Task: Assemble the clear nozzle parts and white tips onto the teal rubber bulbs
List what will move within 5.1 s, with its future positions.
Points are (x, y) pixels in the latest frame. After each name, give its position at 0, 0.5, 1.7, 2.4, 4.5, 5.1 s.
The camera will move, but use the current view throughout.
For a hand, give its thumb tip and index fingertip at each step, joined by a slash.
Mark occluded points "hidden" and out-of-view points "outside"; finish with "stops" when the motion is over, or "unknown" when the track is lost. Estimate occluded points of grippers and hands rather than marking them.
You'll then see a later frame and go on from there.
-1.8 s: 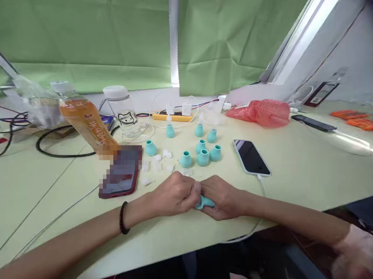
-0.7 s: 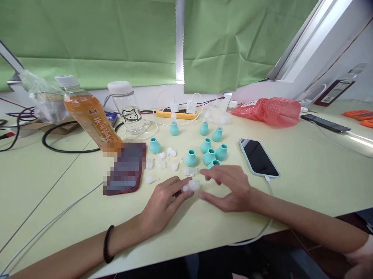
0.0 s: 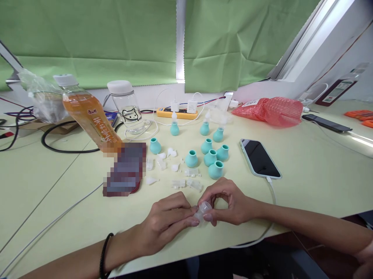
teal rubber bulb: (219, 135) (219, 135) (219, 135) (219, 135) (229, 113) (197, 201)
clear plastic nozzle: (203, 210) (201, 208) (186, 180) (184, 193) hidden hidden
clear plastic nozzle: hidden hidden hidden hidden (220, 109) (177, 202)
left hand: (194, 220)/(206, 222) (186, 222)/(193, 216) (170, 178)/(177, 170) (173, 194)/(176, 196) (165, 186)/(173, 181) (172, 191)/(161, 217)
right hand: (205, 220)/(203, 216) (201, 211)/(202, 209) (187, 184)/(184, 177) (185, 199)/(183, 190) (225, 118)/(228, 114) (185, 212)/(185, 202)

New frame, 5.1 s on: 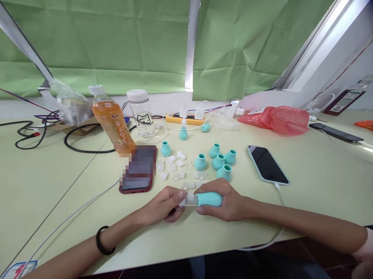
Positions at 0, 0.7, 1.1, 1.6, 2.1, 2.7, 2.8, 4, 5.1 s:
teal rubber bulb: (209, 199) (210, 189) (208, 190) (208, 192) (208, 191) (209, 199) (210, 202) (194, 148) (194, 148)
teal rubber bulb: (184, 134) (184, 134) (184, 134) (184, 134) (184, 134) (184, 134) (184, 134) (183, 134) (219, 205)
clear plastic nozzle: (190, 200) (191, 184) (191, 185) (192, 186) (188, 186) (185, 195) (189, 204) hidden hidden
clear plastic nozzle: (184, 124) (184, 124) (184, 124) (184, 124) (184, 124) (184, 124) (184, 124) (184, 123) (197, 197)
left hand: (186, 188)/(175, 213) (190, 182)/(196, 173) (184, 189)/(191, 188) (184, 187)/(187, 191) (174, 167)/(177, 165) (195, 195)/(182, 209) (194, 192)/(181, 214) (183, 190)/(191, 185) (187, 181)/(179, 209)
right hand: (198, 210)/(196, 201) (202, 194)/(201, 185) (201, 194)/(203, 186) (202, 195)/(202, 190) (200, 199)/(200, 190) (199, 207)/(200, 202) (201, 212)/(203, 209) (182, 136)/(180, 128) (212, 210)/(203, 213)

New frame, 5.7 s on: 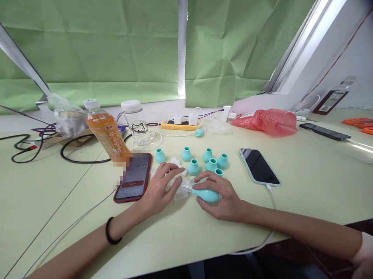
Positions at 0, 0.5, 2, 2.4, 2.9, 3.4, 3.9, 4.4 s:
teal rubber bulb: (206, 195) (204, 194) (206, 199) (206, 198) (208, 199) (207, 192) (207, 205) (215, 218)
clear plastic nozzle: (186, 188) (188, 187) (191, 194) (191, 193) (191, 192) (187, 188) (191, 217) (197, 234)
left hand: (181, 179)/(187, 170) (186, 189)/(192, 188) (185, 196)/(192, 199) (186, 197)/(194, 198) (186, 213)/(190, 218) (178, 184)/(185, 178) (203, 226)/(188, 214) (211, 248)/(196, 228)
right hand: (200, 198)/(196, 191) (202, 198)/(193, 194) (205, 205)/(196, 203) (203, 203)/(195, 201) (205, 202)/(197, 199) (201, 197)/(198, 191) (206, 221)/(194, 206) (221, 248)/(201, 227)

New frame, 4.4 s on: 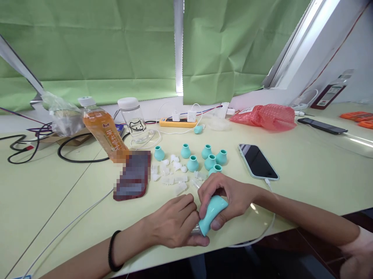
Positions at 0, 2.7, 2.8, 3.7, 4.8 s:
teal rubber bulb: (213, 213) (198, 144) stops
teal rubber bulb: (198, 129) (198, 129) (198, 129) (205, 128) (207, 200)
right hand: (220, 242)/(200, 222) (187, 167)/(193, 173) (186, 159)/(191, 166) (205, 131)/(200, 127) (195, 193)/(208, 204)

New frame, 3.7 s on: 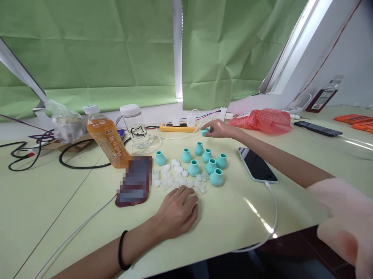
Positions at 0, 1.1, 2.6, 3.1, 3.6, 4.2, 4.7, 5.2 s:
teal rubber bulb: (206, 133) (210, 204) (182, 207) (189, 202) (205, 203) (207, 200) (207, 203) (209, 204)
clear plastic nozzle: hidden (201, 209) (190, 198) (186, 189) (194, 184) (194, 186) stops
left hand: (196, 208)/(199, 204) (207, 215)/(200, 212) (197, 202)/(195, 195) (191, 194)/(184, 191) (188, 192)/(193, 186) (189, 192)/(193, 187) (189, 190)/(192, 187) (186, 193)/(192, 193)
right hand: (205, 136)/(201, 131) (198, 198)/(211, 209) (201, 155)/(199, 154) (189, 215)/(183, 189) (198, 197)/(195, 199) (199, 193)/(196, 195) (199, 196)/(196, 198) (199, 197)/(198, 200)

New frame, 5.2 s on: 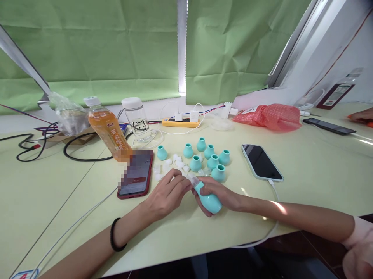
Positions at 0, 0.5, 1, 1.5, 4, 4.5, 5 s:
teal rubber bulb: (209, 199) (208, 197) (200, 201) (200, 204) (222, 142) stops
clear plastic nozzle: (195, 182) (194, 178) (185, 190) (187, 202) hidden hidden hidden
left hand: (186, 188)/(192, 188) (182, 168)/(181, 175) (177, 172)/(181, 167) (195, 187)/(180, 206) (184, 180)/(189, 179) (168, 177)/(174, 172) (166, 177)/(166, 179)
right hand: (199, 192)/(198, 195) (201, 194)/(196, 192) (191, 205)/(197, 210) (195, 213)/(192, 215) unknown

